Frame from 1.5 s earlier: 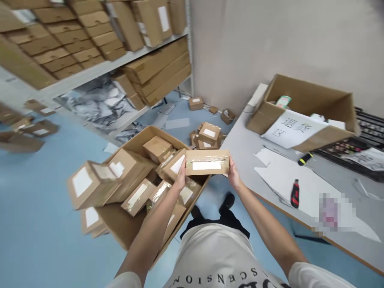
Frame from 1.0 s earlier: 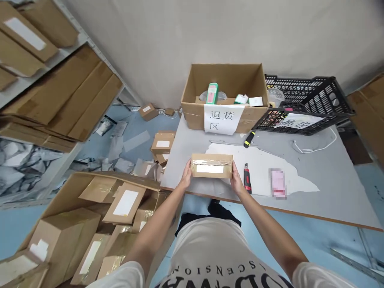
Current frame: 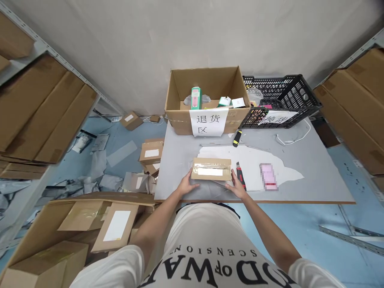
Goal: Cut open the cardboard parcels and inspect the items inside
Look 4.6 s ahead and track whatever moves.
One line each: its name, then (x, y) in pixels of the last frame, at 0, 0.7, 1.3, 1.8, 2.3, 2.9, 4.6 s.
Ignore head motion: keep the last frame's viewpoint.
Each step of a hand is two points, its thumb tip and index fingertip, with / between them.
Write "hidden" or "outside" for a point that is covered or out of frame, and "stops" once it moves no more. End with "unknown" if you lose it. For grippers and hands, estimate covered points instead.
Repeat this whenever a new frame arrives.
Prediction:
left hand: (198, 184)/(193, 168) (195, 171)/(195, 167) (199, 171)/(198, 167) (196, 173)/(195, 166) (197, 186)/(196, 174) (195, 173)/(196, 171) unknown
right hand: (226, 184)/(233, 169) (229, 173)/(226, 171) (226, 169)/(226, 172) (228, 171)/(226, 172) (225, 188)/(228, 174) (228, 177)/(226, 172) (226, 184)/(232, 168)

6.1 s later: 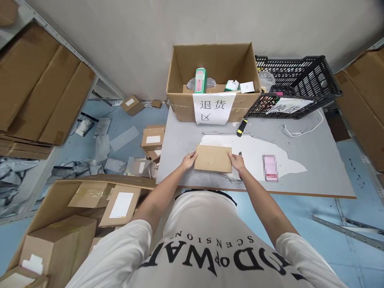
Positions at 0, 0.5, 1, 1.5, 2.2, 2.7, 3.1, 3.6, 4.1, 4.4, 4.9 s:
red and black utility knife: (241, 156) (241, 156) (241, 156) (241, 156) (245, 166) (247, 164) (249, 169) (243, 168) (244, 164) (245, 157) (246, 161)
left hand: (198, 155)/(198, 152) (196, 172)/(197, 163) (196, 165)/(197, 164) (196, 153)/(195, 156) (196, 152)/(194, 156) (195, 152)/(193, 155) (212, 169)/(204, 147) (213, 168)/(206, 146) stops
right hand: (230, 155)/(228, 156) (226, 174)/(228, 164) (229, 167)/(228, 162) (228, 155)/(228, 159) (241, 167)/(246, 162) (242, 169)/(246, 162) (243, 172)/(245, 161) (242, 172)/(243, 162) (244, 169)/(243, 159) (244, 165)/(241, 156) (245, 168)/(242, 159)

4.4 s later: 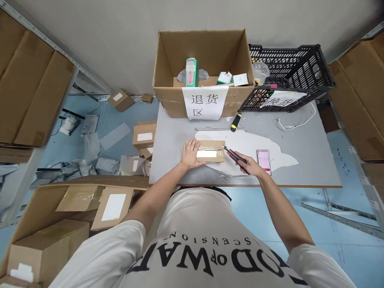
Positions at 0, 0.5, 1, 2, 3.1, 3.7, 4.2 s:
red and black utility knife: (236, 159) (237, 163) (235, 161) (243, 167) (189, 153) (193, 152) (233, 153)
left hand: (207, 163)/(200, 142) (207, 164)/(200, 143) (207, 163)/(199, 143) (204, 163)/(206, 153) (198, 170)/(205, 160) stops
right hand: (237, 162)/(234, 152) (239, 165)/(236, 156) (238, 165)/(235, 156) (248, 168)/(248, 155) (207, 153)/(196, 150) (212, 153)/(199, 150) (254, 155)/(235, 151)

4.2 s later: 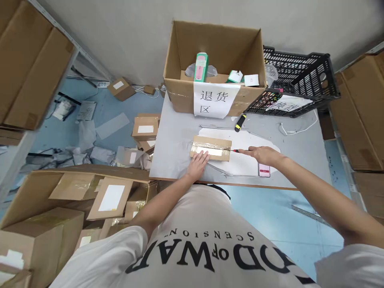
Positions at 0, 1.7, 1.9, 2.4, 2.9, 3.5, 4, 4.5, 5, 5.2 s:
red and black utility knife: (245, 152) (247, 162) stops
left hand: (203, 169)/(210, 156) (190, 140)/(197, 142) (186, 139)/(200, 145) (186, 162)/(205, 159) (181, 159)/(203, 160) (187, 131)/(202, 140) (187, 142)/(205, 146) (189, 154)/(208, 154) (190, 150)/(203, 155) (193, 154)/(191, 152)
right hand: (259, 156)/(240, 151) (239, 152)/(228, 148) (239, 146)/(225, 146) (221, 120)/(216, 133) (215, 116)/(209, 130) (237, 148)/(221, 148) (232, 131)/(216, 142) (217, 122)/(211, 140) (227, 122)/(218, 132) (240, 140)/(239, 139)

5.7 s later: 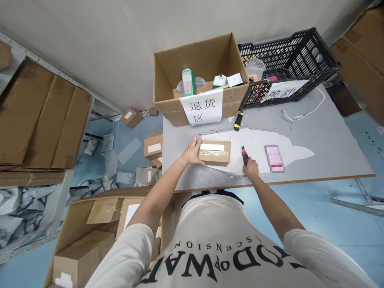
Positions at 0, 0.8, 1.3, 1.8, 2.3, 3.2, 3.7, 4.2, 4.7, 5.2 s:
red and black utility knife: (245, 158) (239, 162) (238, 163) (238, 167) (241, 174) (242, 162) (236, 164) (223, 172) stops
left hand: (204, 149)/(202, 139) (203, 170)/(201, 144) (204, 170)/(202, 144) (204, 166)/(201, 143) (205, 166)/(200, 143) (205, 168)/(203, 151) (207, 177)/(206, 159) (208, 180)/(206, 160) unknown
right hand: (243, 165)/(249, 157) (242, 167)/(244, 158) (244, 168)/(244, 159) (245, 170)/(243, 161) (250, 180)/(245, 171) (242, 168)/(246, 160) (240, 155)/(247, 145) (215, 153)/(211, 144) (205, 155)/(203, 143) (202, 150)/(204, 145)

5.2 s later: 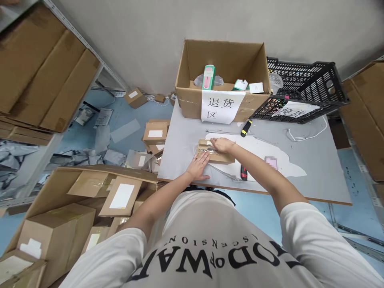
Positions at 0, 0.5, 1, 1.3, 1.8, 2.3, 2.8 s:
left hand: (210, 178)/(211, 157) (207, 176)/(211, 158) (203, 159)/(204, 139) (200, 163)/(203, 140) (205, 155)/(204, 141) (212, 154)/(206, 140) (201, 145)/(201, 133)
right hand: (210, 145)/(212, 142) (226, 137)/(227, 133) (220, 155)/(218, 147) (221, 155)/(218, 153) (219, 175)/(213, 167) (223, 156)/(223, 149) (234, 151)/(233, 145)

